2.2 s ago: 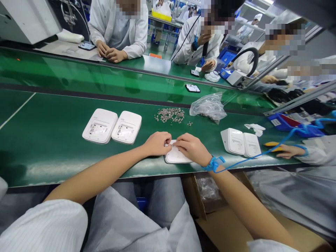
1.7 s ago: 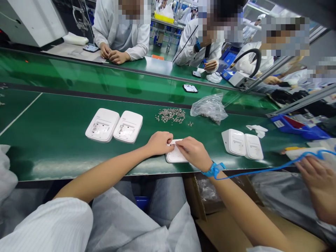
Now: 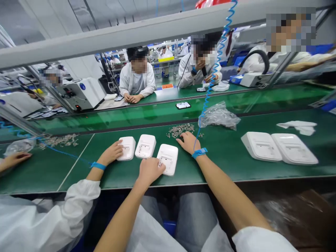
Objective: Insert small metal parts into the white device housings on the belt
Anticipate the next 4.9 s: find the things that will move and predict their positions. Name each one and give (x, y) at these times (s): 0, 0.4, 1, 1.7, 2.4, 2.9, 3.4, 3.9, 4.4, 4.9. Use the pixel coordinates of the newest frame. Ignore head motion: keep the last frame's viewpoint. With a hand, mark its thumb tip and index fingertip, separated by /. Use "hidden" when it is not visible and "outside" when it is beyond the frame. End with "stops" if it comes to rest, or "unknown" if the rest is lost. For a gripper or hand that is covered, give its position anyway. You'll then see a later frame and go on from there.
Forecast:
white plastic device housing: (167, 159) (164, 152) (154, 148) (120, 145) stops
white plastic device housing: (145, 146) (145, 146) (138, 144) (105, 143) (104, 147) stops
white plastic device housing: (261, 146) (261, 146) (261, 146) (261, 146) (246, 143) (186, 162) (175, 162) (182, 162) (181, 157) (180, 157)
left hand: (161, 163)/(156, 169) (159, 155)/(156, 162) (147, 149)/(141, 149) (114, 145)/(105, 145) (170, 147)/(170, 147) (178, 155)/(174, 150) (171, 151)/(173, 144) (171, 154)/(168, 155) (171, 151)/(168, 152) (172, 151)/(167, 152)
right hand: (178, 137)/(180, 137) (182, 137)/(180, 138) (190, 131)/(186, 134) (190, 133)/(188, 135) (239, 146)/(237, 147) (187, 137)/(187, 137) (183, 148)/(182, 150) (185, 153)/(183, 154) (178, 148)/(177, 151) (177, 149)/(176, 152)

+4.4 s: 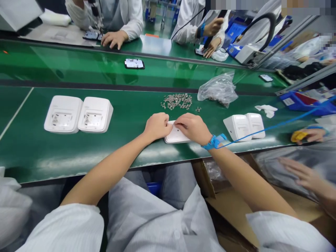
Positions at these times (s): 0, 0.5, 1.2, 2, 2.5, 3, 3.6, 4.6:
white plastic device housing: (177, 132) (176, 133) (175, 134) (176, 132) (129, 129) (120, 121) stops
white plastic device housing: (238, 128) (238, 128) (238, 128) (238, 128) (238, 128) (238, 128) (223, 125) (195, 134)
left hand: (168, 125)/(165, 127) (169, 126)/(163, 126) (168, 127)/(163, 127) (169, 128)/(164, 131) (119, 136)/(117, 145) (179, 117)/(172, 123) (192, 125)/(186, 127) (184, 130)/(180, 129)
right hand: (177, 123)/(174, 126) (175, 124)/(172, 127) (176, 129)/(172, 132) (179, 124)/(175, 113) (172, 109)/(167, 107) (186, 107)/(179, 105) (225, 122)/(223, 124) (189, 118)/(189, 118)

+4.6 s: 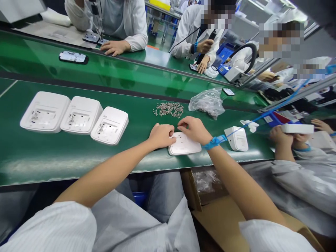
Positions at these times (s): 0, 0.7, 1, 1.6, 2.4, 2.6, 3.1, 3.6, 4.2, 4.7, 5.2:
left hand: (174, 138)/(170, 137) (171, 141)/(165, 138) (174, 130)/(168, 128) (174, 130)/(169, 133) (176, 133)/(173, 136) (174, 135)/(165, 136) (172, 135)/(167, 138) (169, 135)/(166, 139) (171, 136)/(166, 138) stops
right hand: (179, 127)/(179, 128) (170, 124)/(167, 124) (173, 119)/(169, 117) (175, 126)/(173, 130) (179, 132)/(179, 131) (182, 130)/(181, 132) (182, 137)/(181, 138) (178, 136)/(178, 138) (178, 137)/(178, 138) (181, 139)/(178, 140) (181, 138)/(178, 139)

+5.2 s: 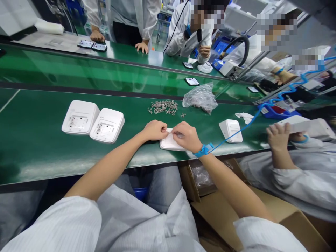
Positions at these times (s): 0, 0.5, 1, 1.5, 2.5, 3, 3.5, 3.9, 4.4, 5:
white plastic device housing: (80, 118) (80, 118) (80, 118) (80, 118) (80, 118) (80, 118) (65, 114) (38, 101) stops
white plastic device housing: (107, 125) (107, 125) (107, 125) (107, 125) (107, 125) (107, 125) (90, 121) (55, 118) stops
white plastic device housing: (173, 140) (173, 141) (173, 139) (172, 139) (173, 139) (139, 141) (117, 131) (88, 122) stops
white plastic device housing: (231, 131) (231, 131) (231, 131) (231, 131) (231, 131) (205, 128) (196, 131) (156, 133) (157, 129) (157, 126)
left hand: (165, 133)/(161, 133) (167, 135)/(163, 134) (165, 134)/(162, 134) (164, 135)/(162, 134) (165, 129)/(160, 130) (129, 143)/(127, 146) (103, 134)/(98, 128) (117, 127)/(112, 123) (152, 127)/(143, 124) (153, 122)/(142, 121)
right hand: (175, 133)/(172, 134) (173, 133)/(172, 131) (176, 132)/(174, 130) (176, 135)/(174, 138) (173, 131)/(173, 132) (200, 125)/(202, 124) (187, 131)/(192, 132) (169, 117)/(169, 117) (180, 114)/(179, 114) (183, 111)/(180, 110)

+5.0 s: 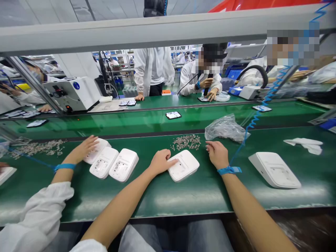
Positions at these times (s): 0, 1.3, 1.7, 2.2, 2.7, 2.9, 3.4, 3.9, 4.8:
white plastic device housing: (183, 165) (184, 168) (178, 161) (185, 171) (185, 171) (185, 173) (184, 173) (183, 172) (181, 172)
left hand: (178, 161)/(167, 160) (176, 162)/(168, 161) (169, 156)/(164, 157) (174, 164)/(170, 165) (172, 165)/(172, 163) (173, 165)/(170, 165) (175, 166)/(170, 166) (175, 165)/(170, 165) (173, 163)/(170, 165)
right hand: (208, 145)/(205, 144) (204, 147)/(200, 147) (202, 147)/(201, 149) (187, 161)/(184, 163) (185, 161)/(182, 163) (184, 162)/(181, 163) (181, 163)/(178, 165) (182, 164)/(179, 165) (180, 163)/(178, 167)

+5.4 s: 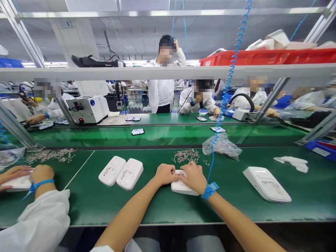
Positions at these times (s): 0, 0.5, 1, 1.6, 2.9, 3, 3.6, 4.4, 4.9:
right hand: (182, 174)/(182, 174) (182, 174)/(181, 171) (194, 159)/(191, 155) (193, 163)/(190, 161) (194, 165)/(192, 162) stops

